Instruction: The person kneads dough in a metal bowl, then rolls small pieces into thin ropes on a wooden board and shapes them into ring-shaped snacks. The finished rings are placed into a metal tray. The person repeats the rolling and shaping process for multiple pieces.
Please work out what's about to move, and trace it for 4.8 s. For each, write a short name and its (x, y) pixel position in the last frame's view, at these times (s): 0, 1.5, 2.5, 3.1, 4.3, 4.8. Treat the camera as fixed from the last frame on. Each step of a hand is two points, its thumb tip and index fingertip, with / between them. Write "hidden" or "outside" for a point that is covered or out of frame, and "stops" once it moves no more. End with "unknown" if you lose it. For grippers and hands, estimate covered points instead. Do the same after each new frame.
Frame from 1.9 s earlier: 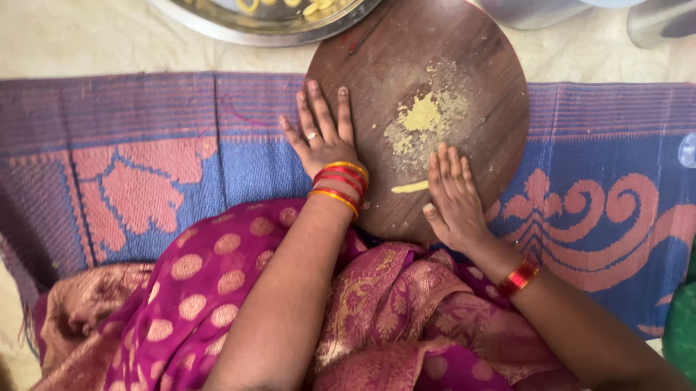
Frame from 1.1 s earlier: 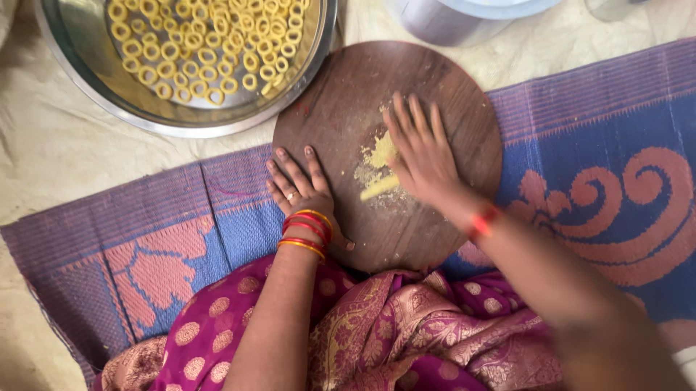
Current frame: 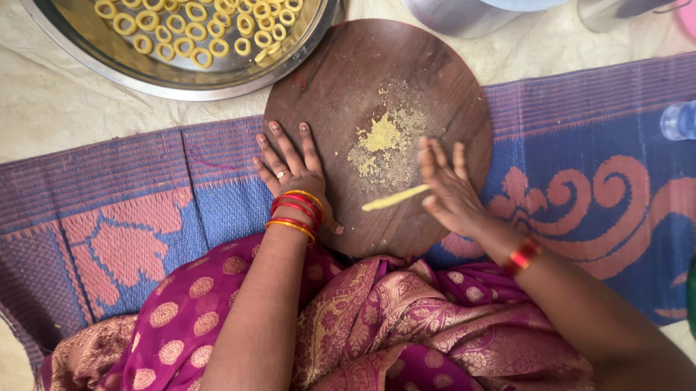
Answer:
yellow dough rope: (402, 195) (402, 197) (378, 166) (387, 169) (405, 204) (408, 207)
left hand: (346, 234)/(298, 125) (295, 162)/(278, 143) (326, 179)/(262, 112) (327, 173)/(258, 114) (321, 173)/(260, 113) (321, 174)/(261, 114)
right hand: (421, 193)/(425, 142) (329, 208)/(327, 162) (337, 133)/(338, 88) (341, 137)/(341, 90) (420, 165)/(416, 131) (440, 192)/(439, 145)

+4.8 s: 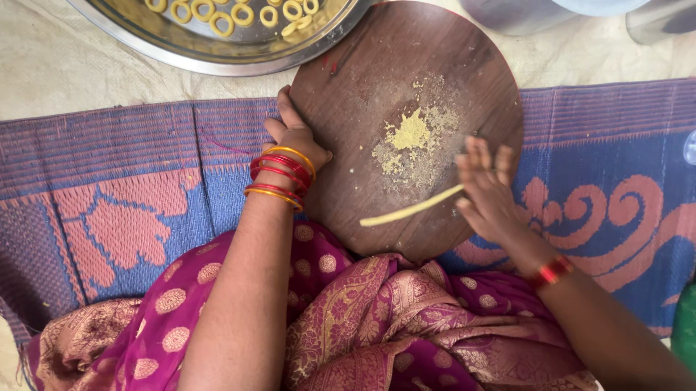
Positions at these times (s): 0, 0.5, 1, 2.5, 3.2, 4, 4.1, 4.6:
yellow dough rope: (422, 205) (421, 167) (419, 187) (396, 183) (387, 179) (398, 144) (395, 136) (419, 190)
left hand: (333, 159)/(275, 87) (334, 157)/(276, 85) (329, 154)/(272, 87) (270, 75)/(280, 115) (293, 121)/(290, 104) (292, 125)/(291, 104) (291, 127)/(292, 99) (296, 130)/(290, 104)
right hand: (457, 193)/(463, 143) (355, 155)/(357, 105) (349, 182)/(350, 135) (301, 199)/(312, 143) (337, 189)/(344, 139) (344, 102)/(359, 48) (335, 94)/(352, 36) (413, 170)/(423, 123)

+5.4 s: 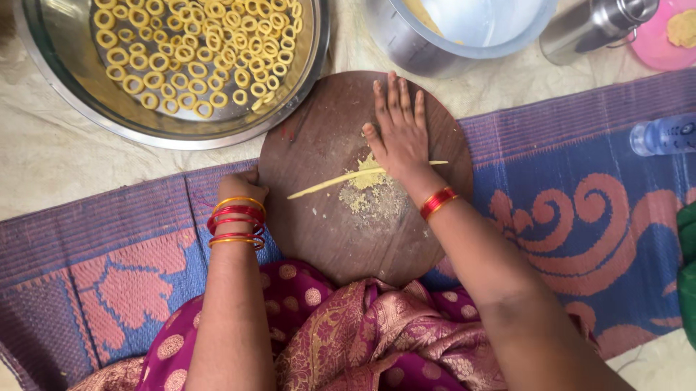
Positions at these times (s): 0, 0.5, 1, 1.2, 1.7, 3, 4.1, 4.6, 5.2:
yellow dough rope: (367, 172) (370, 178) (378, 206) (375, 175) (381, 174) (371, 219) (363, 209) (353, 215) (330, 200)
left hand: (268, 188)/(258, 168) (268, 188)/(258, 165) (271, 191)/(262, 167) (271, 189)/(262, 167) (270, 190)/(263, 166) (273, 186)/(271, 176) (267, 167)/(263, 176) (266, 182)/(267, 171) (265, 177)/(264, 173)
right hand: (362, 135)/(376, 92) (376, 137)/(381, 99) (405, 167)/(408, 132) (405, 142)/(411, 105) (412, 129)/(416, 93) (299, 237)/(300, 190) (284, 245)/(281, 194) (309, 193)/(290, 143) (321, 155)/(299, 106)

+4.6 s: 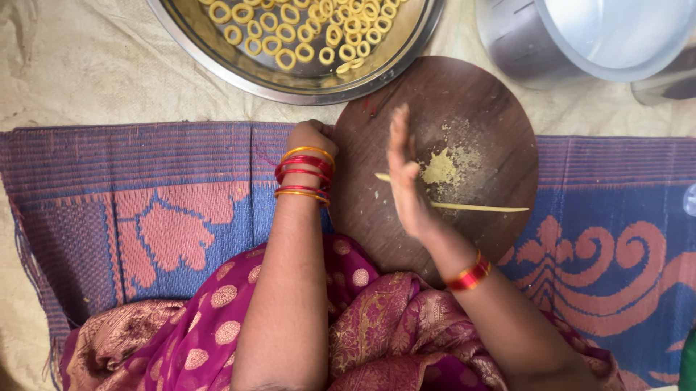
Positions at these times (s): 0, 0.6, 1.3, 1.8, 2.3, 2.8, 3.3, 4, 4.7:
yellow dough rope: (448, 206) (425, 185) (440, 180) (431, 208) (440, 186) (451, 164) (442, 210) (428, 210) (428, 208)
right hand: (414, 171)/(395, 114) (444, 136)/(421, 78) (425, 147)/(441, 107) (453, 224)/(469, 180) (474, 180)/(493, 143) (492, 142)/(515, 108) (429, 208)/(443, 167) (359, 204)/(374, 154) (397, 234)/(410, 182)

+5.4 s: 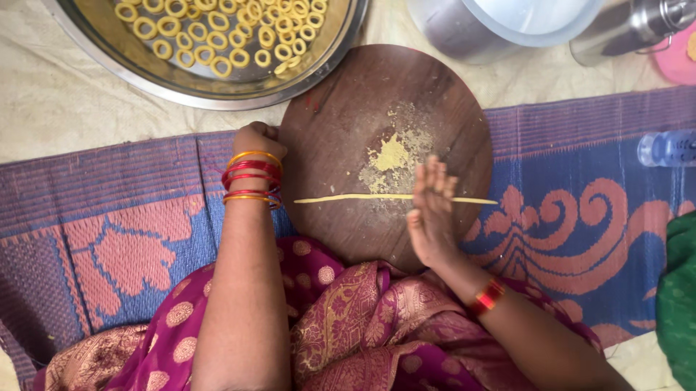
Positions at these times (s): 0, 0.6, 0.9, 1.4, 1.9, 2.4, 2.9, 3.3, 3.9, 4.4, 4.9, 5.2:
yellow dough rope: (395, 197) (399, 176) (392, 197) (398, 183) (406, 176) (418, 167) (421, 167) (417, 152) (405, 150) (395, 153) (391, 155) (388, 144)
left hand: (277, 147)/(273, 136) (278, 145)/(270, 134) (279, 146)/(271, 135) (277, 147)/(269, 138) (301, 168)/(288, 150) (328, 174)/(333, 156) (337, 177)/(343, 167) (323, 163)/(332, 154) (295, 167)/(294, 163) (288, 161)/(274, 171) (271, 164)/(275, 164) (270, 161)/(273, 160)
right hand: (409, 205)/(421, 163) (405, 165)/(417, 119) (457, 196)/(466, 156) (448, 138)/(458, 101) (503, 146)/(501, 134) (482, 169)/(487, 157) (489, 174)/(487, 166) (500, 156)/(492, 145) (501, 154)/(492, 145) (450, 129)/(456, 94) (462, 145)/(472, 107) (466, 120)/(486, 84)

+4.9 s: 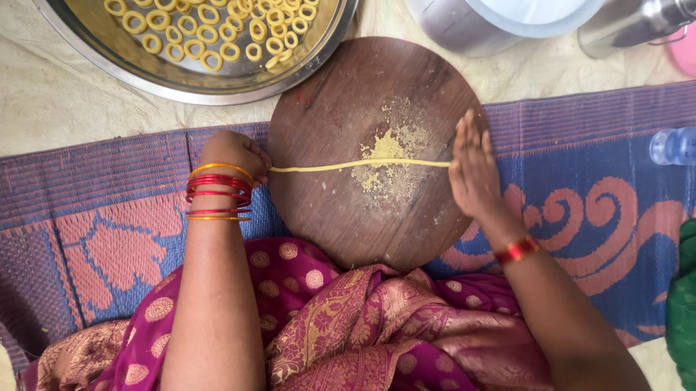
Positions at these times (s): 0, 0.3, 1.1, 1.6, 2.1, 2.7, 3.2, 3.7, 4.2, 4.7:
yellow dough rope: (383, 161) (381, 149) (380, 164) (382, 144) (372, 171) (368, 161) (359, 168) (363, 151) (353, 172) (353, 167)
left hand: (266, 168)/(270, 168) (265, 164)/(268, 164) (266, 168)/(270, 170) (270, 168)/(273, 173) (279, 165)/(268, 175) (249, 144)/(243, 144) (244, 137)/(242, 140) (246, 138)/(241, 140) (247, 135)/(243, 138) (262, 136)/(247, 139)
right hand: (453, 152)/(466, 113) (459, 126)/(480, 90) (468, 174)/(491, 126) (419, 133)/(426, 90) (376, 164)/(382, 123) (366, 144)/(368, 102) (363, 181)/(368, 128) (304, 121)/(307, 80) (279, 190)/(277, 143) (303, 174)/(306, 125)

